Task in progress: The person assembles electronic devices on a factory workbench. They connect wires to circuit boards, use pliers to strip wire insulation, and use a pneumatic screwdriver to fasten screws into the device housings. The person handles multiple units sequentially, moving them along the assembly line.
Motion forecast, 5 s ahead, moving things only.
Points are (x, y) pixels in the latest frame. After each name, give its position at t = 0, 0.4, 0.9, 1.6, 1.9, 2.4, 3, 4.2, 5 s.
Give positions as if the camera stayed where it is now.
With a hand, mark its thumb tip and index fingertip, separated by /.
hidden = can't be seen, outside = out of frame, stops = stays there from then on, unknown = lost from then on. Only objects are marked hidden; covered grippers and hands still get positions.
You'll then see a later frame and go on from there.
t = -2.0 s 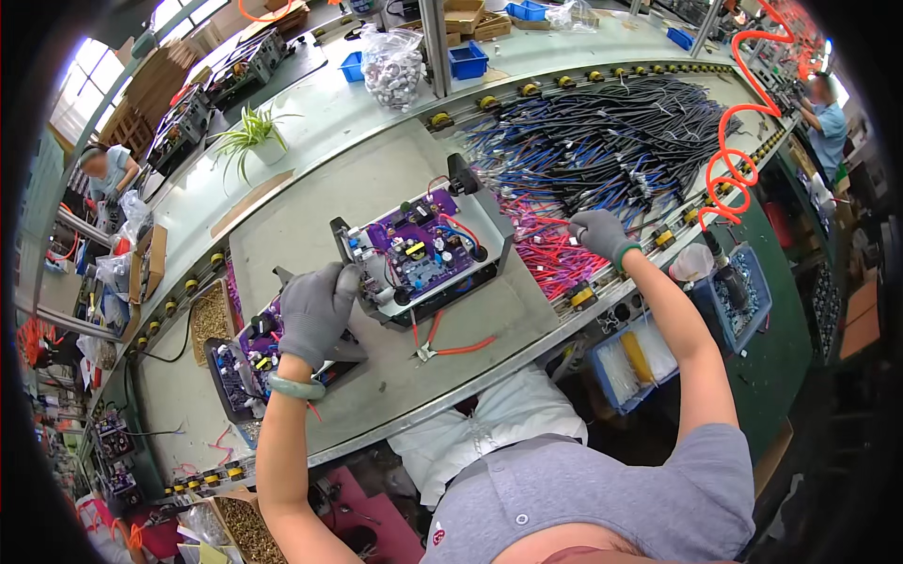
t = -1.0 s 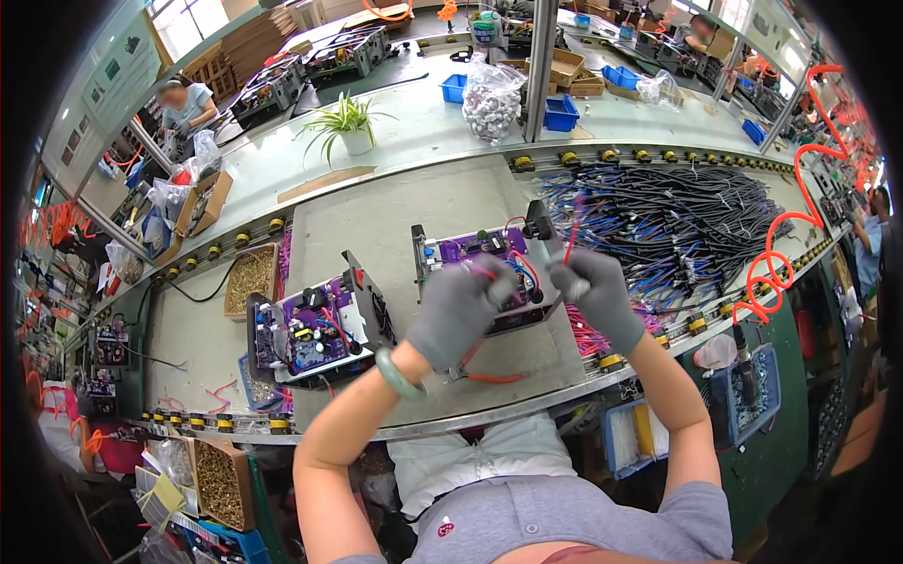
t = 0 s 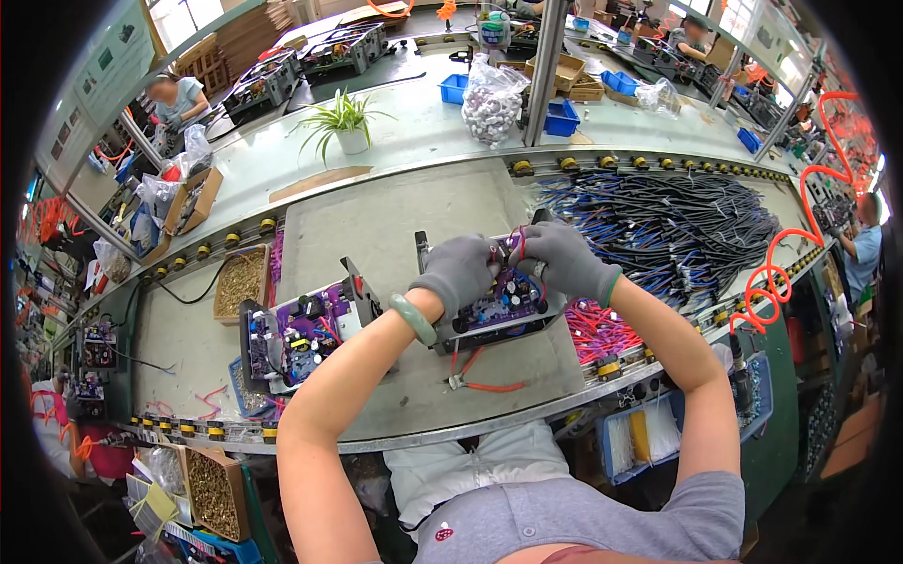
short red wire with purple terminals: (498, 255) (501, 254) (505, 254) (493, 220) (493, 229) (508, 248) (539, 233) (534, 239) (527, 238)
short red wire with purple terminals: (519, 245) (515, 249) (514, 250) (517, 238) (516, 236) (519, 239) (549, 232) (543, 236) (536, 235)
left hand: (491, 265)/(488, 262) (493, 271)/(491, 267) (499, 277)/(495, 271) (504, 251)/(492, 252) (504, 259)/(491, 257) (503, 271)/(501, 263) (556, 248)/(549, 247) (527, 244)/(518, 245) (523, 243)/(517, 244)
right hand: (522, 268)/(519, 262) (521, 268)/(519, 265) (545, 281)/(534, 270) (519, 255)/(527, 251) (519, 255)/(529, 252) (520, 259)/(523, 252) (561, 237)/(560, 228) (552, 238)/(554, 237) (549, 244)/(550, 240)

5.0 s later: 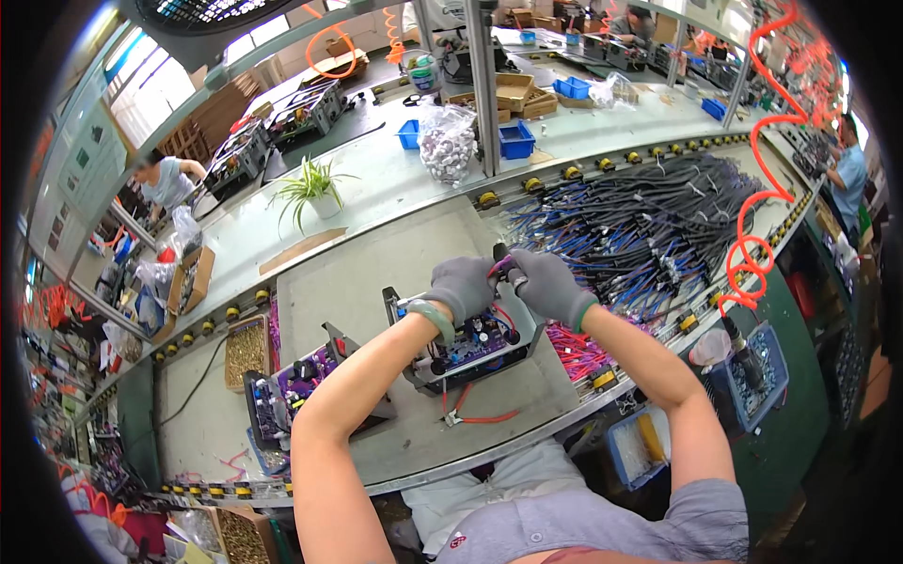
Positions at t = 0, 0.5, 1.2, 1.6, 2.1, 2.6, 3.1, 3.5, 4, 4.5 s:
device chassis with purple circuit board: (303, 395) (303, 395) (303, 395) (303, 395) (303, 395) (303, 395) (303, 395) (303, 395) (314, 399) (342, 386)
left hand: (491, 278)/(486, 279) (487, 284)/(483, 279) (482, 280)/(477, 280) (477, 281)/(471, 279) (478, 281)/(471, 282) (486, 281)/(479, 282) (440, 260)/(435, 251) (251, 448)/(249, 431) (316, 442)/(292, 424) (337, 435)/(328, 425)
right hand: (515, 274)/(516, 269) (511, 280)/(512, 270) (513, 279)/(514, 267) (512, 283)/(513, 268) (512, 279)/(513, 271) (514, 284)/(515, 272) (514, 271)/(510, 256) (592, 252)/(589, 248) (603, 279)/(595, 264) (609, 283)/(602, 279)

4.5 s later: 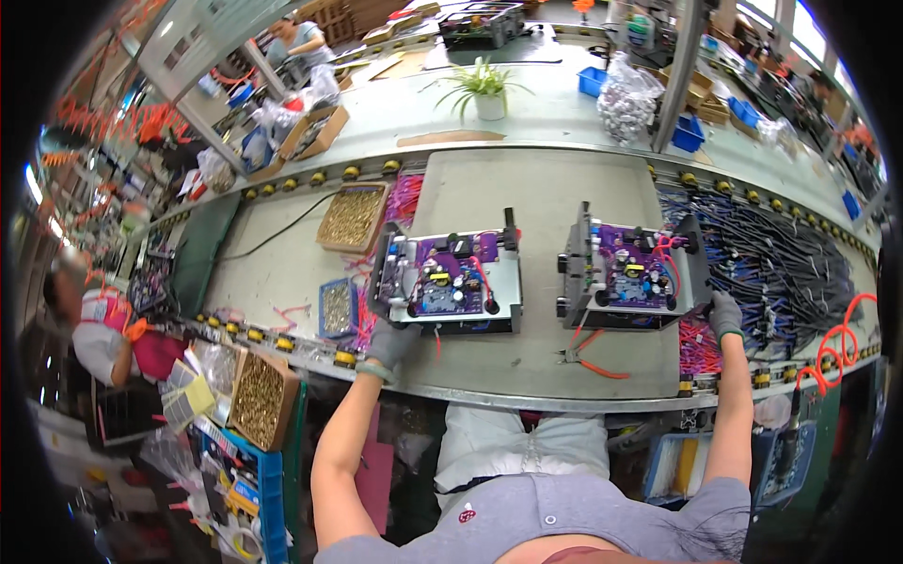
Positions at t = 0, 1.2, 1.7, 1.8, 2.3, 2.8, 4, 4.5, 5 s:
device chassis with purple circuit board: (449, 279) (431, 307) (429, 301) (432, 299) (429, 304) (437, 307) (428, 305) stops
black power cable with blue and brown leads: (728, 298) (564, 319) (636, 332) (637, 334) (629, 348) (608, 337) (568, 320) (568, 320) hidden
short red wire with purple terminals: hidden hidden hidden hidden hidden hidden (635, 320) (446, 355) (442, 342)
short red wire with purple terminals: hidden hidden hidden hidden hidden hidden (642, 328) (502, 335) (491, 310)
left hand: (415, 326)/(409, 313) (327, 321)/(317, 298) (488, 321)/(496, 303) (489, 318)/(496, 303) (474, 344)/(489, 315) (438, 350)/(441, 343) (535, 351)/(546, 316) (444, 345)/(460, 344) (468, 352)/(473, 339)
right hand: (715, 307)/(711, 300) (532, 322)/(523, 307) (535, 323)/(530, 310) (534, 325)/(530, 310) (522, 344)/(523, 330) (575, 362)/(587, 327) (647, 348)/(641, 340) (502, 350)/(502, 348) (466, 341)/(463, 330)

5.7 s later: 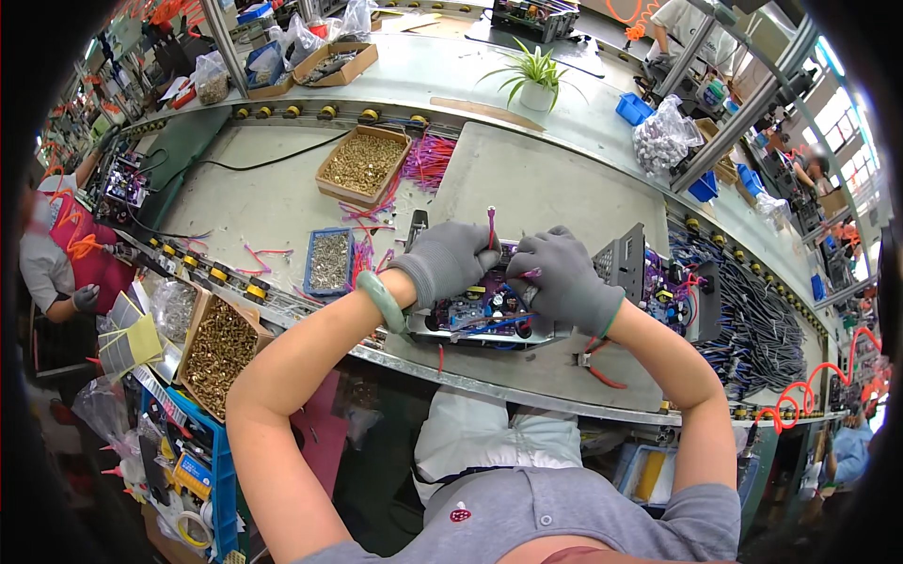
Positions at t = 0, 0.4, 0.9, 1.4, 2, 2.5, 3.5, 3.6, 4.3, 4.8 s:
short red wire with purple terminals: (492, 228) (500, 261) (499, 266) (493, 258) (489, 246) (507, 268) (503, 257) (515, 251) (539, 253) (537, 259)
short red wire with purple terminals: (525, 275) (537, 288) (512, 301) (500, 303) (533, 267) (522, 266) (528, 257) (534, 260) (548, 250) (545, 258)
left hand: (496, 254)/(489, 254) (489, 277)/(489, 274) (494, 282)/(487, 279) (490, 278)/(484, 272) (492, 267)/(487, 262) (504, 274)/(501, 269) (495, 276)/(488, 266) (526, 273)/(522, 260) (532, 262)/(523, 259) (530, 267)/(522, 264)
right hand: (518, 285)/(517, 278) (526, 292)/(522, 280) (539, 307)/(520, 288) (537, 306)/(523, 290) (520, 288)/(523, 283) (518, 287)/(520, 280) (526, 276)/(530, 267) (550, 263)/(552, 253) (555, 275)/(558, 247) (565, 273)/(561, 253)

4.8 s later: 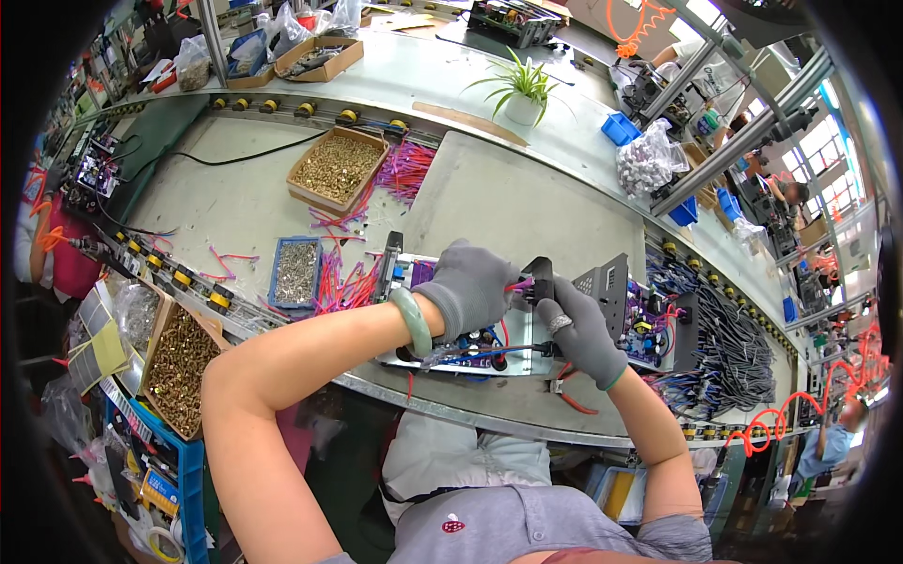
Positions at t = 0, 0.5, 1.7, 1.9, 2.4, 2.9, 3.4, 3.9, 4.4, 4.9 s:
device chassis with purple circuit board: (466, 316) (462, 313) (460, 309) (458, 306) (463, 308) (485, 324) (479, 323) (479, 323) (455, 313) (457, 311)
left hand: (508, 294)/(499, 290) (511, 292)/(502, 286) (498, 283)/(493, 278) (498, 285)/(491, 283) (489, 287)/(488, 283) (518, 284)/(517, 271) (486, 306)/(490, 298) (524, 282)/(518, 275) (492, 297)/(483, 292) (494, 297)/(486, 294)
right hand: (545, 303)/(541, 281) (536, 298)/(539, 281) (524, 302)/(539, 263) (522, 304)/(537, 265) (523, 303)/(539, 265) (532, 318)/(545, 282) (507, 336)/(512, 319) (537, 281)/(539, 265) (527, 299)/(545, 251) (530, 303)/(535, 281)

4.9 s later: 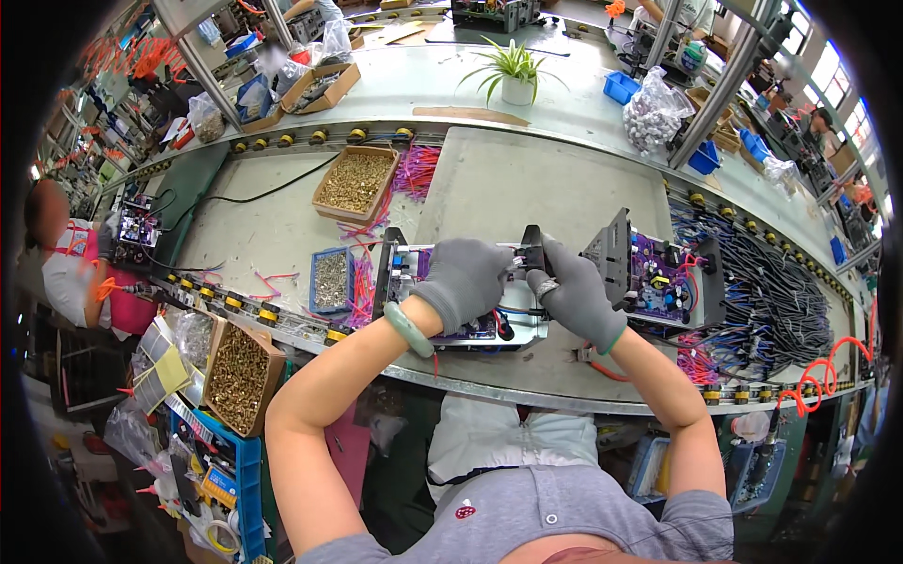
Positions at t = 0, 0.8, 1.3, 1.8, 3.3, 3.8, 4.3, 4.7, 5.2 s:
device chassis with purple circuit board: (659, 276) (659, 276) (659, 276) (659, 276) (659, 276) (659, 276) (660, 286) (629, 268) (618, 271)
device chassis with purple circuit board: (463, 290) (462, 291) (457, 289) (449, 293) (414, 281) stops
black power cable with blue and brown leads: hidden hidden hidden hidden (714, 371) (737, 356) (718, 305) (712, 308) (698, 303)
left hand: (499, 273)/(492, 271) (523, 261)/(507, 259) (500, 270)/(495, 269) (501, 277)/(500, 274) (585, 305)/(581, 246) (574, 306)/(566, 243) (623, 250)/(649, 219) (691, 300)/(690, 290) (674, 306)/(674, 296)
right hand: (532, 273)/(537, 252) (537, 259)/(539, 248) (526, 270)/(531, 249) (522, 285)/(535, 248) (713, 381)/(713, 368) (731, 356)/(736, 346) (706, 300)/(709, 289) (706, 308)/(713, 298) (694, 313)/(697, 302)

